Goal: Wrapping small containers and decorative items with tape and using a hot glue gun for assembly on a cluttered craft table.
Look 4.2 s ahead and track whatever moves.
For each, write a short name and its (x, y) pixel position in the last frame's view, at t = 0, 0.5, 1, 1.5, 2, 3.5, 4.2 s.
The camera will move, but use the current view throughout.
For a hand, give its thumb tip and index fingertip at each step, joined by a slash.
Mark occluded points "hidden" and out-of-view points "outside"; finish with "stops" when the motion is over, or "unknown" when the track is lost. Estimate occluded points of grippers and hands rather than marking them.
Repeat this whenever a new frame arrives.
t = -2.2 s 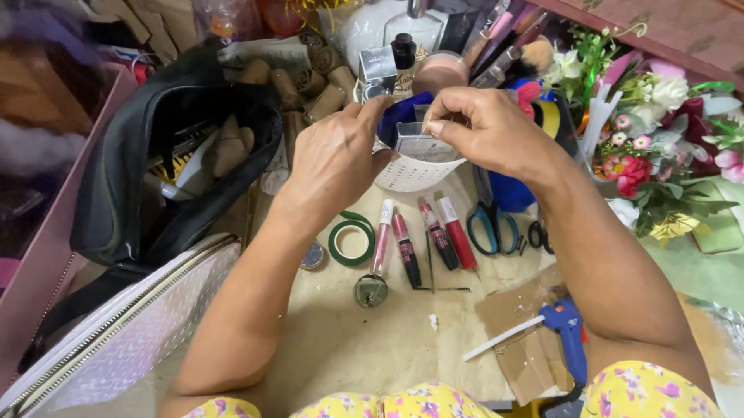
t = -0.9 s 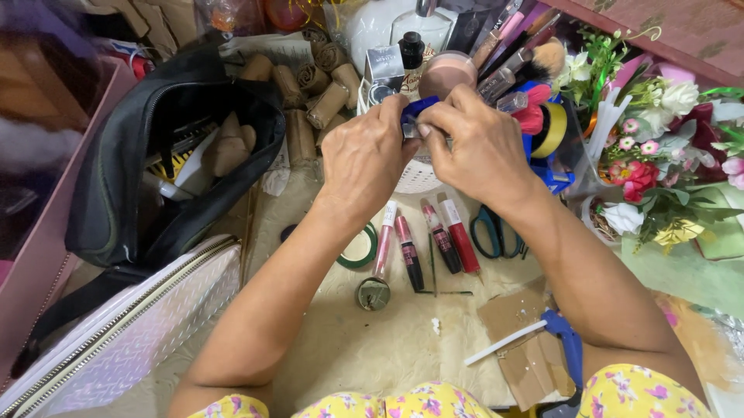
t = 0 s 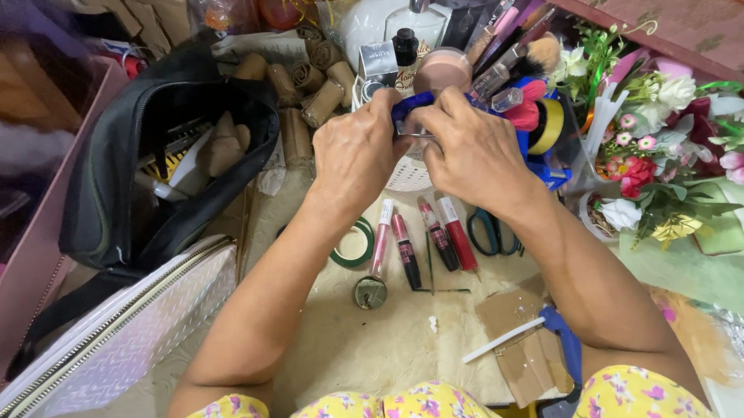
clear tape strip: hidden hidden hidden hidden (574, 158) (555, 196) (483, 192)
left hand: (404, 146)/(390, 105) (404, 147)/(394, 107) (403, 142)/(393, 96) (348, 96)/(324, 53) (332, 96)/(327, 55) (347, 113)/(342, 71) (477, 198)/(475, 193)
right hand: (430, 146)/(416, 125) (425, 143)/(412, 131) (583, 146)/(574, 146) (546, 157)/(559, 181) (575, 165)/(572, 178) (553, 204)/(550, 215) (501, 203)/(482, 185)

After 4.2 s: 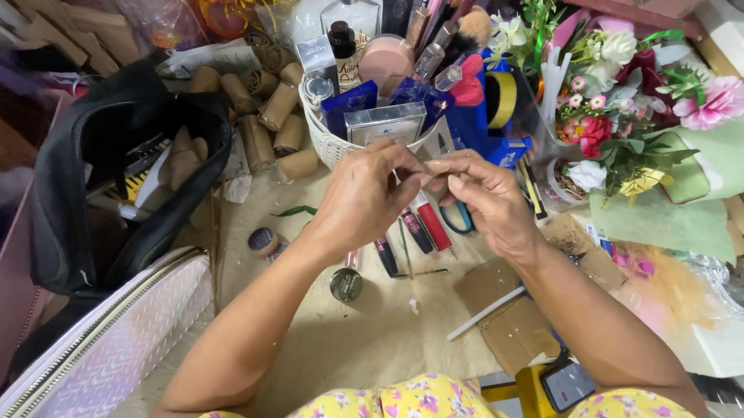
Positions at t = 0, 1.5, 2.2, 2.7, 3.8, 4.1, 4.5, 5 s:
clear tape strip: (431, 173) (449, 126) (446, 125) (448, 126) hidden hidden hidden hidden
clear tape strip: hidden hidden hidden hidden hidden hidden (532, 125) (518, 152)
left hand: (425, 179)/(422, 175) (437, 116)/(433, 113) (429, 129)/(417, 119) (425, 131)/(419, 114) (405, 137)/(421, 119) (364, 155)/(361, 127) (331, 141)/(321, 110) (326, 148)/(319, 114)
right hand: (450, 181)/(432, 166) (444, 132)/(443, 138) (441, 137)/(432, 151) (464, 139)/(450, 122) (523, 138)/(527, 133) (506, 128)/(510, 144) (531, 131)/(530, 148) (511, 158)/(515, 176)

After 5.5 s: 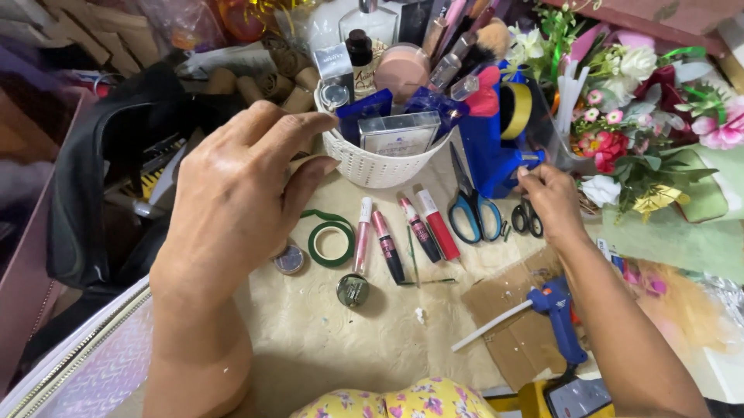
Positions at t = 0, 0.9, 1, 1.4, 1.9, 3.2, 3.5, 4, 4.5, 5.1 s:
clear tape strip: (525, 166) (527, 164) (527, 165) (527, 167) (491, 151) (355, 101) (396, 73) (393, 120) (384, 127) (396, 91)
left hand: (329, 153)/(326, 119) (331, 160)/(328, 125) (330, 160)/(323, 123) (320, 155)/(317, 120) (317, 133)/(314, 109) (330, 126)/(335, 95) (338, 128)/(335, 81) (344, 110)/(345, 112) (336, 114)/(343, 117) (294, 89)/(304, 61)
right hand: (519, 169)/(523, 190) (521, 167)/(522, 185) (521, 168)/(525, 190) (523, 172)/(525, 189) (494, 157)/(500, 160) (372, 113)/(362, 95) (418, 78)/(412, 61) (409, 130)/(408, 104) (406, 137)/(399, 110) (411, 109)/(403, 96)

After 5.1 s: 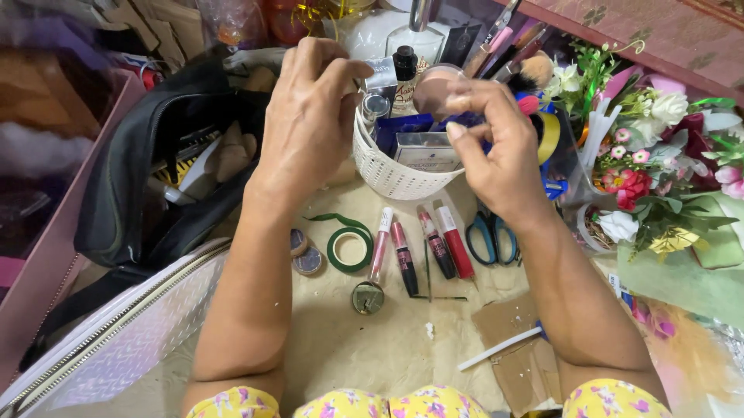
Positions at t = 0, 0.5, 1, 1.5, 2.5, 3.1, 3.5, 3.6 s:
clear tape strip: (445, 107) (391, 89) (381, 88) (398, 79) (373, 73) (388, 73) (376, 87) (380, 91)
left hand: (346, 94)/(360, 69) (388, 105)/(373, 93) (381, 101)/(369, 108) (380, 107)/(373, 115) (363, 96)/(349, 118) (356, 94)/(361, 85) (340, 100)/(362, 93) (348, 111)/(374, 99)
right hand: (457, 126)/(451, 112) (406, 91)/(389, 92) (395, 88)/(382, 79) (426, 47)/(429, 58) (410, 69)/(375, 44) (417, 47)/(422, 59) (390, 74)/(405, 84) (388, 74)/(401, 81)

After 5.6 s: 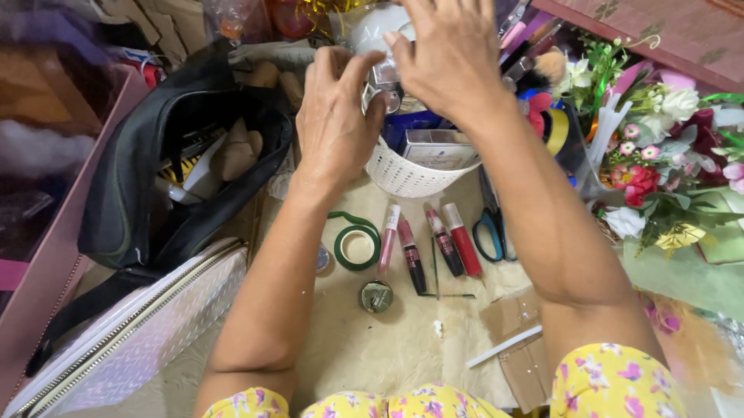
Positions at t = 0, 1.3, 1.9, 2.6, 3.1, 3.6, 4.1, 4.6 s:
clear tape strip: hidden hidden hidden (565, 177) (560, 188) (567, 181) (462, 49) (453, 51)
left hand: (381, 98)/(378, 55) (382, 87)/(382, 54) (390, 100)/(384, 60) (386, 101)/(383, 59) (383, 102)/(379, 64) (399, 102)/(395, 60) (423, 95)/(423, 57) (447, 94)/(444, 60)
right hand: (386, 33)/(401, 3) (562, 161)/(561, 171) (560, 158)/(561, 159) (558, 193)/(561, 199) (555, 194)/(556, 209) (574, 179)/(572, 180) (474, 38)/(467, 43) (461, 40)/(459, 43)

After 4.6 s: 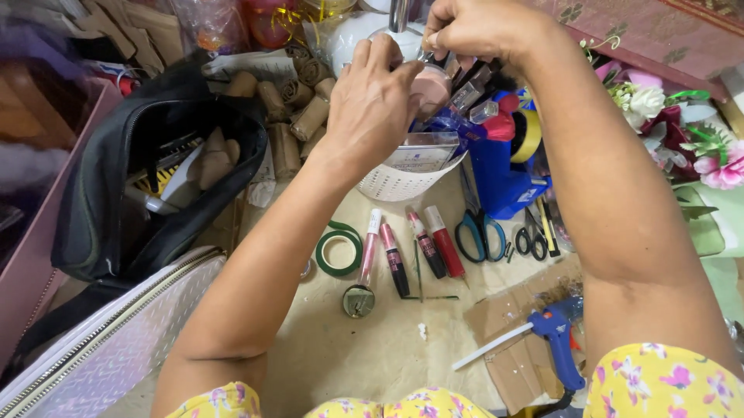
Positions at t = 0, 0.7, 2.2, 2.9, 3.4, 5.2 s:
left hand: (419, 98)/(414, 65) (445, 107)/(430, 64) (445, 95)/(423, 82) (444, 78)/(424, 87) (436, 43)/(420, 64) unknown

